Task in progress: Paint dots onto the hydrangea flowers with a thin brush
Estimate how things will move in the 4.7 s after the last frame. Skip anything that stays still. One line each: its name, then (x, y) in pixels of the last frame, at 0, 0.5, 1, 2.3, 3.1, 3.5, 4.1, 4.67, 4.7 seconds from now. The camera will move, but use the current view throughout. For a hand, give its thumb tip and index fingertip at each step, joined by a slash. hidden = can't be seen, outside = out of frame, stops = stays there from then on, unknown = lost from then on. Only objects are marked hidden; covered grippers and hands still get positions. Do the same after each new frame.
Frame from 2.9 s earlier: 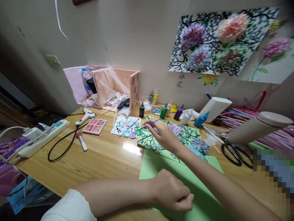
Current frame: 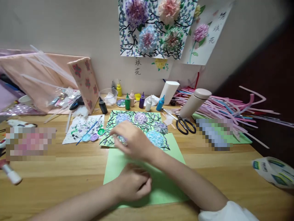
thin blue paintbrush: hidden (126, 121) (114, 128) (93, 116) (91, 116) (93, 118) stops
left hand: (149, 180)/(143, 187) (148, 182)/(142, 188) (150, 181)/(143, 185) (156, 186)/(147, 185) (156, 186)/(147, 185) (154, 186)/(145, 187) (154, 182)/(145, 183) stops
right hand: (115, 137)/(112, 139) (125, 117)/(124, 124) (114, 122)/(113, 129) (88, 118)/(91, 121) (85, 116)/(90, 119) (89, 120)/(91, 124) (90, 118)/(93, 122) stops

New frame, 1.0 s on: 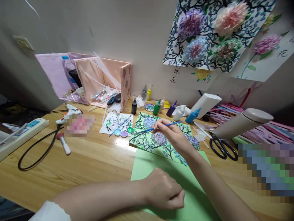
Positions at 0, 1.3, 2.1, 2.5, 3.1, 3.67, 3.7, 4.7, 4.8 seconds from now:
thin blue paintbrush: (156, 128) (129, 113) (128, 112) (129, 115) stops
left hand: (180, 195)/(171, 196) (186, 203)/(175, 198) (187, 203)/(175, 197) (185, 202)/(172, 198) (185, 198)/(173, 195) stops
right hand: (158, 123)/(154, 129) (125, 114)/(126, 117) (124, 111)/(127, 115) (125, 116)/(126, 120) (127, 114)/(127, 118) (126, 115)/(127, 119) (125, 115)/(127, 118) (126, 112)/(128, 116) (127, 114)/(128, 119)

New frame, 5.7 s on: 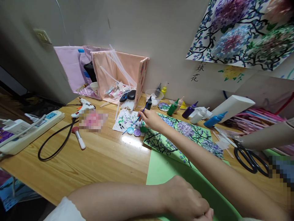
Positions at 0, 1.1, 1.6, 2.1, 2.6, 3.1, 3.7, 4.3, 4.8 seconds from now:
thin blue paintbrush: (142, 114) (142, 114) (141, 116) (139, 120) (141, 120) (189, 133) outside (278, 181) (276, 180)
left hand: (209, 215)/(196, 207) (210, 214)/(196, 207) (208, 214)/(196, 208) (210, 216)/(197, 210) (210, 215)/(196, 209) (205, 210)/(194, 207) (206, 196)/(196, 203) (203, 194)/(194, 200) (204, 194)/(194, 201)
right hand: (139, 113)/(138, 117) (140, 113)/(139, 118) (140, 114)/(140, 119) (134, 121)/(135, 126) (136, 122)/(136, 127) (183, 132)/(176, 131) (285, 175)/(270, 171) (267, 175)/(253, 172) (266, 175)/(253, 171)

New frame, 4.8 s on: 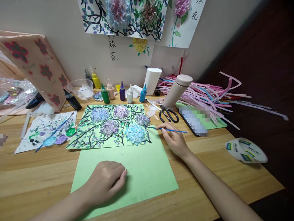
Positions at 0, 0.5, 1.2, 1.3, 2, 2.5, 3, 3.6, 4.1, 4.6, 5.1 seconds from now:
thin blue paintbrush: (167, 130) (168, 129) (167, 130) (167, 130) (170, 131) (171, 131) (170, 132) (51, 148) (42, 139) (45, 139) (141, 111)
left hand: (124, 171)/(118, 181) (124, 171)/(118, 182) (124, 171)/(119, 182) (124, 170)/(119, 182) (124, 171)/(118, 183) (124, 171)/(118, 182) (124, 171)/(118, 182) (130, 183)/(123, 184) (133, 185)/(129, 186) (134, 185)/(126, 186) (124, 181)/(118, 185)
right hand: (163, 129)/(158, 130) (163, 129)/(158, 130) (163, 130)/(158, 131) (163, 130)/(159, 132) (164, 131)/(160, 133) (165, 130)/(160, 133) (165, 131)/(161, 133) (40, 154)/(33, 157) (33, 143)/(37, 147) (36, 144)/(37, 149) (133, 110)/(130, 115)

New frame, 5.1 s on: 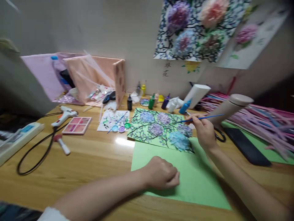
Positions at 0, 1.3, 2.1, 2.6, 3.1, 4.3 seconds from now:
thin blue paintbrush: (201, 118) (226, 145) (228, 141) (230, 144) (136, 126) (236, 140)
left hand: (176, 176)/(169, 177) (177, 165)/(170, 173) (177, 165)/(170, 172) (178, 168)/(171, 174) (181, 182)/(171, 182) (178, 172)/(170, 177)
right hand: (193, 116)/(188, 120) (218, 143)/(214, 146) (222, 139)/(218, 144) (224, 142)/(217, 143) (130, 128)/(126, 130) (234, 137)/(225, 141)

